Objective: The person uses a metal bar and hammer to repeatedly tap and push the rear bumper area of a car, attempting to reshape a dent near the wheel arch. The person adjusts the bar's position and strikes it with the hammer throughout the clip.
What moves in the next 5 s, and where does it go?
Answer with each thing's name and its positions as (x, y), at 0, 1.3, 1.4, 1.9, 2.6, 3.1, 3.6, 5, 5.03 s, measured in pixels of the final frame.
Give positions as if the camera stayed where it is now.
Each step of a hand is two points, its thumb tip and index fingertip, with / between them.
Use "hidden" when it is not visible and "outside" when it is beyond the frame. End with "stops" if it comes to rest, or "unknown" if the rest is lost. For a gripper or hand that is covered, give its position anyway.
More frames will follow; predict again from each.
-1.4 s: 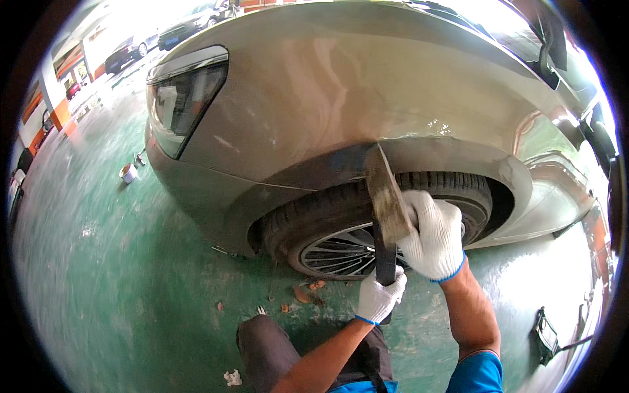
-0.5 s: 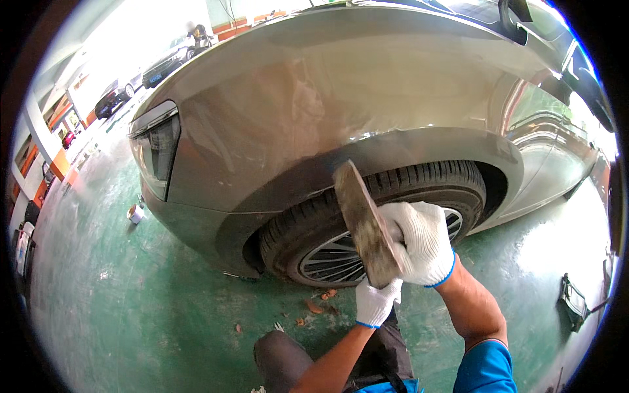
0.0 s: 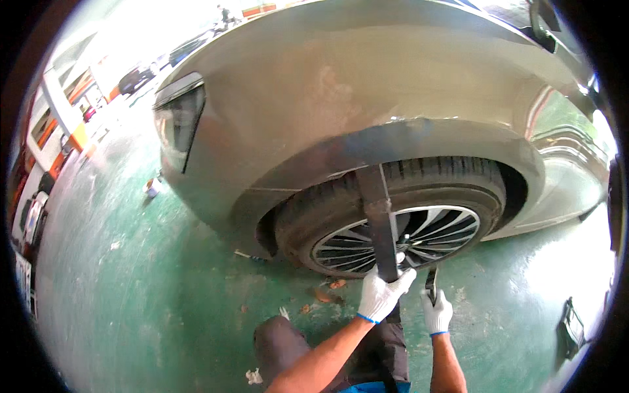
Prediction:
metal body hammer: (431, 285) (410, 345) stops
long flat dark metal bar: (377, 211) (395, 219) (396, 219) (395, 215) (406, 213) (408, 211) (411, 207) (424, 205) (424, 202)
left hand: (412, 273)/(402, 255) (425, 231)/(417, 232) (427, 232)/(418, 233) (430, 227)/(420, 226) (440, 222)/(432, 221) (441, 219)/(432, 216) (442, 217)/(439, 215) (448, 206)/(449, 212) (449, 207)/(450, 212)
right hand: (425, 299)/(431, 300) (409, 319)/(414, 317) (412, 318)/(416, 316) (419, 308)/(425, 308) (436, 311)/(444, 312) (438, 298)/(446, 300) (442, 293)/(450, 294) (457, 285)/(462, 285) (458, 285)/(463, 284)

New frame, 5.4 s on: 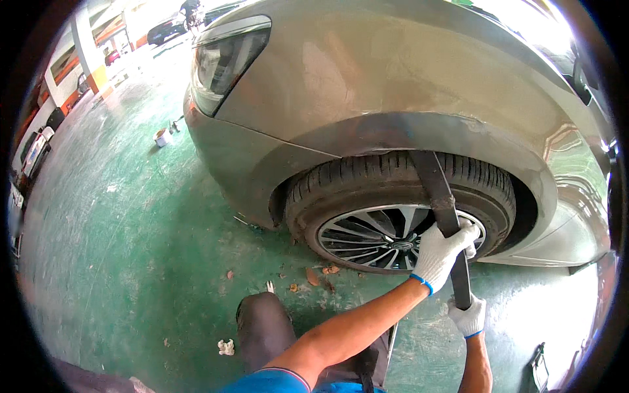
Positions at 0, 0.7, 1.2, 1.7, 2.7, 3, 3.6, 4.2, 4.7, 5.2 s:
long flat dark metal bar: (444, 210) (431, 207) (415, 211) (411, 211) (406, 209) (405, 210) (412, 214) stops
left hand: (474, 231)/(473, 231) (463, 217)/(459, 220) (446, 221)/(441, 220) (442, 220)/(438, 222) (438, 233)/(432, 236) (436, 232)/(432, 235) (436, 238)/(432, 240) stops
right hand: (452, 301)/(457, 300) (435, 313)/(440, 312) (406, 314)/(409, 312) (399, 306)/(403, 304) (393, 306)/(397, 305) (393, 304)/(397, 304) (392, 315)/(396, 311) (388, 308)/(392, 306) (388, 310)/(390, 307) (390, 314)/(392, 311)

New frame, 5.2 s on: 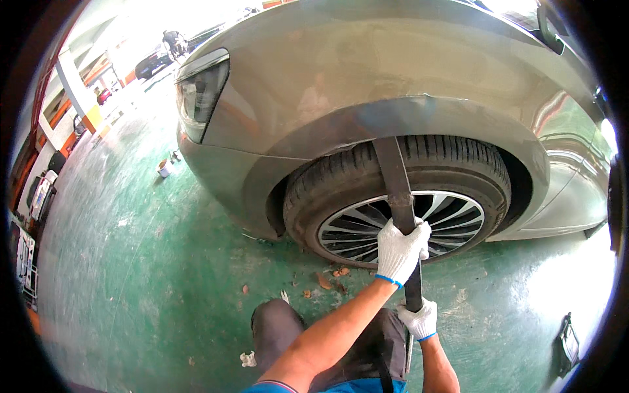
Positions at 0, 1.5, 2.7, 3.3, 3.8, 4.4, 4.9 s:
long flat dark metal bar: (401, 204) (408, 210) (415, 209) stops
left hand: (428, 224)/(423, 225) (432, 228)/(429, 231) (443, 224)/(438, 227) (439, 221)/(435, 224) (438, 219)/(434, 221) (442, 226)/(438, 228) (439, 221)/(434, 223)
right hand: (400, 306)/(402, 303) (400, 308)/(405, 305) (420, 312)/(421, 308) (415, 304)/(419, 302) (415, 301)/(418, 299) (417, 309)/(422, 306) (416, 303)/(420, 301)

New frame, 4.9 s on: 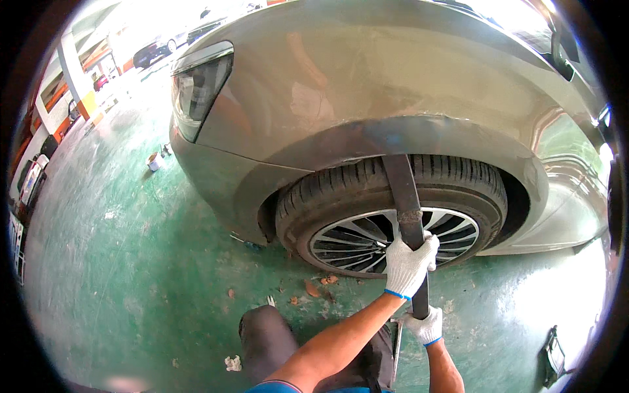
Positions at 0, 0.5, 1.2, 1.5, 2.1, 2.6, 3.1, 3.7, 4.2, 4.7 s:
long flat dark metal bar: (410, 219) (409, 225) (402, 226) (398, 225) (382, 227) (379, 223) (365, 225) (363, 222) (359, 220) (360, 216)
left hand: (435, 237)/(430, 238) (437, 246)/(433, 248) (429, 245)/(422, 244) (428, 263)/(420, 260) (409, 262)/(403, 263) (402, 263)/(396, 263) (384, 263)/(375, 264) (379, 261)/(369, 262) (370, 256)/(361, 255) (374, 257)/(365, 257)
right hand: (405, 315)/(409, 313) (406, 327)/(409, 323) (394, 321)/(398, 318) (392, 326)/(395, 324) (370, 326)/(372, 319) (362, 325)/(364, 321) (339, 324)/(342, 319) (329, 321)/(332, 318) (321, 311)/(324, 307) (324, 315)/(326, 315)

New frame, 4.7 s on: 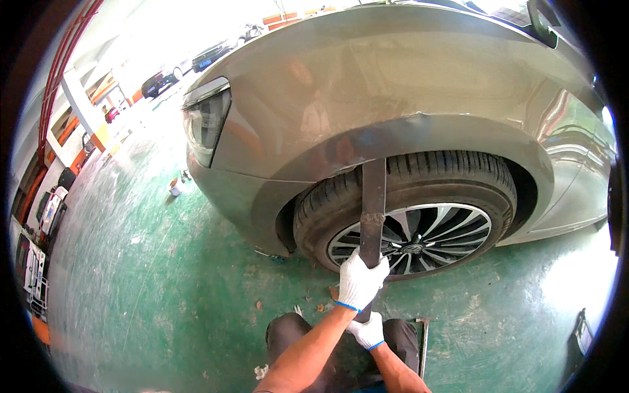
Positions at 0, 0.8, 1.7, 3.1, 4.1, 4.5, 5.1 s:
metal body hammer: (424, 344) (424, 344) (439, 308) (414, 150) (418, 186) (475, 145) (375, 167)
long flat dark metal bar: (371, 220) (371, 215) (376, 218) (366, 245) (357, 199) (359, 192) (371, 189)
left hand: (387, 259)/(379, 260) (379, 269)/(363, 267) (383, 271)/(367, 267) (378, 273)/(365, 275) (370, 281)/(359, 278) (376, 276)/(364, 274) (379, 273)/(365, 270)
right hand: (346, 319)/(348, 319) (352, 318)/(353, 312) (436, 323)/(437, 323) (379, 217)/(388, 202) (350, 256)/(362, 228) (359, 229)/(371, 213) (360, 241)/(372, 217)

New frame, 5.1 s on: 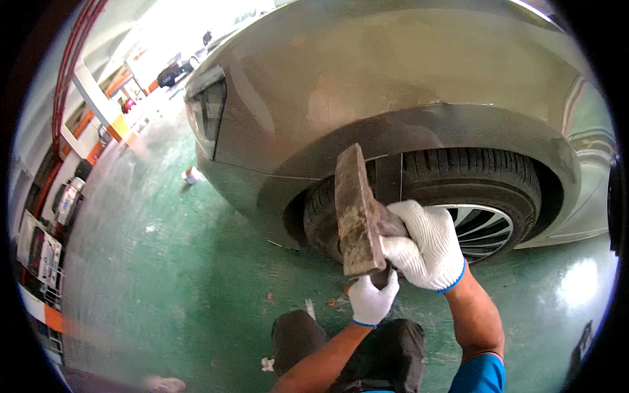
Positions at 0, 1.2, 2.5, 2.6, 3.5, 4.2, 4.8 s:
metal body hammer: (361, 212) (453, 173) (434, 178) (447, 186) (456, 182) (519, 163) (484, 124)
long flat dark metal bar: (389, 184) (416, 220) (410, 221) stops
left hand: (394, 273)/(379, 269) (406, 276)/(392, 270) (405, 276)/(392, 274) stops
right hand: (371, 246)/(386, 219) (429, 207)/(427, 190) (408, 216)/(418, 191) (408, 217)/(419, 191) (422, 210)/(423, 197) (477, 205)/(481, 184) (471, 173)/(481, 162)

